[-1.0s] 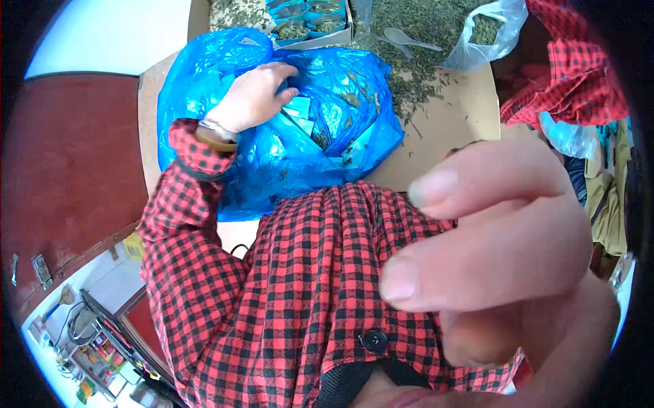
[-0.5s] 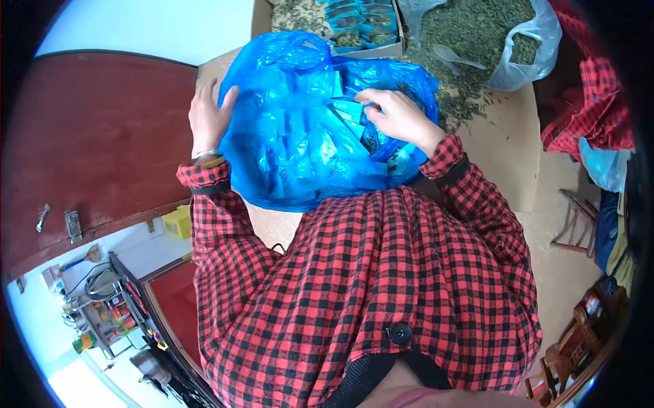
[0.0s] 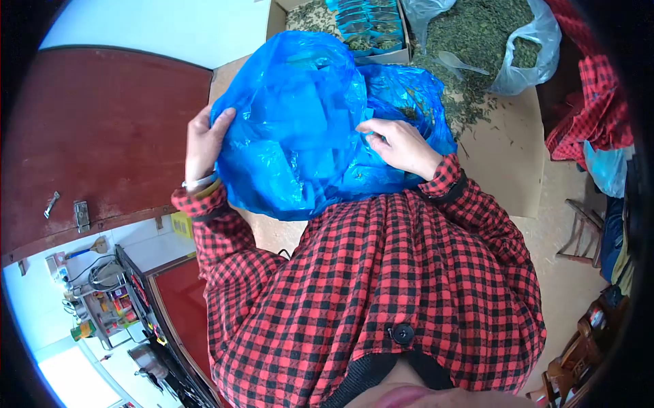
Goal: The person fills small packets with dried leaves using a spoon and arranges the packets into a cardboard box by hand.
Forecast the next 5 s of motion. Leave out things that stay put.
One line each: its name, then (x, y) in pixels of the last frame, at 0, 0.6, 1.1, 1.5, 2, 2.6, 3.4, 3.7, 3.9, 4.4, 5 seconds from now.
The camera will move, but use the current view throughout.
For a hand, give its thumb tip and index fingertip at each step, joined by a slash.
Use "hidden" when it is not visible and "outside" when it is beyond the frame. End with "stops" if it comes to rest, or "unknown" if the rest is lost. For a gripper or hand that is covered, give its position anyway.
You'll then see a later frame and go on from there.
blue plastic bag of packets: (317, 128) (330, 131) (337, 141) (322, 131) (320, 121) stops
small teal packet: hidden hidden hidden (406, 89) (405, 87) (442, 82) (460, 104) (458, 97) (451, 85) (434, 61) (438, 62)
clear plastic spoon: (456, 63) (456, 63) (456, 63) (456, 63) (456, 63) (456, 63) (456, 63) (456, 63) (456, 63) (466, 67) (475, 54)
left hand: (234, 112)/(235, 108) (204, 117)/(212, 112) (259, 124)/(248, 104) (364, 147)/(368, 124) (402, 103)/(399, 90) (454, 101)/(454, 96) (457, 118)/(456, 70) (454, 114)/(454, 73) (453, 104)/(447, 65) (448, 79)/(428, 46) (448, 75)/(428, 46)
right hand: (369, 138)/(362, 130) (390, 154)/(387, 141) (369, 190)/(363, 177) (408, 111)/(411, 97) (409, 104)/(418, 104) (463, 106)/(468, 98) (460, 100)/(467, 100) (450, 108)/(454, 101) (461, 96)/(461, 87) (474, 76)/(473, 70) (487, 64)/(491, 62)

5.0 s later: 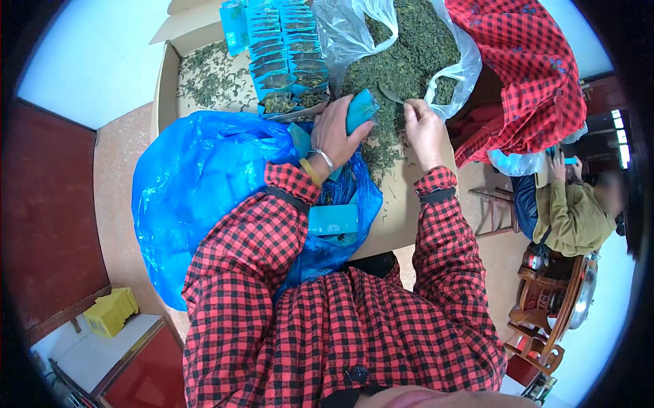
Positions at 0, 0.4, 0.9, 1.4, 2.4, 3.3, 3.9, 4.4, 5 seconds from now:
clear plastic spoon: (393, 96) (395, 102) (391, 100) (419, 172) (395, 118) (398, 112) (394, 81) (394, 96) (379, 75)
right hand: (408, 106)/(410, 103) (423, 119)/(421, 110) (417, 127)/(409, 112) (438, 171)/(439, 171) (413, 122)/(407, 122) (412, 131)/(412, 125) (412, 95)/(411, 92) (417, 123)/(413, 112) (396, 85)/(394, 84)

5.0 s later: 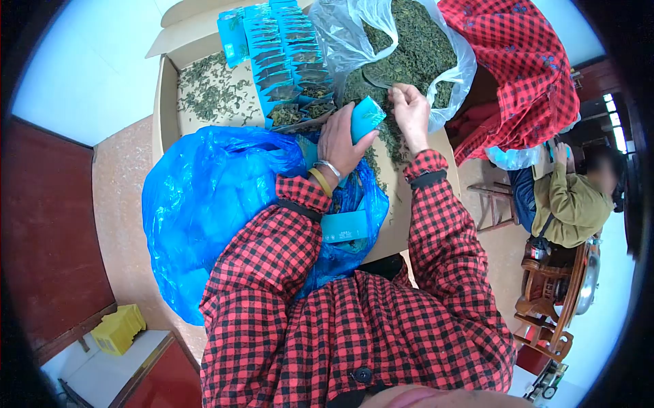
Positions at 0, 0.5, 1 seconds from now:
clear plastic spoon: (378, 82) (395, 107) (396, 109)
right hand: (395, 91)/(393, 89) (417, 132)/(414, 123) (416, 127)/(414, 121)

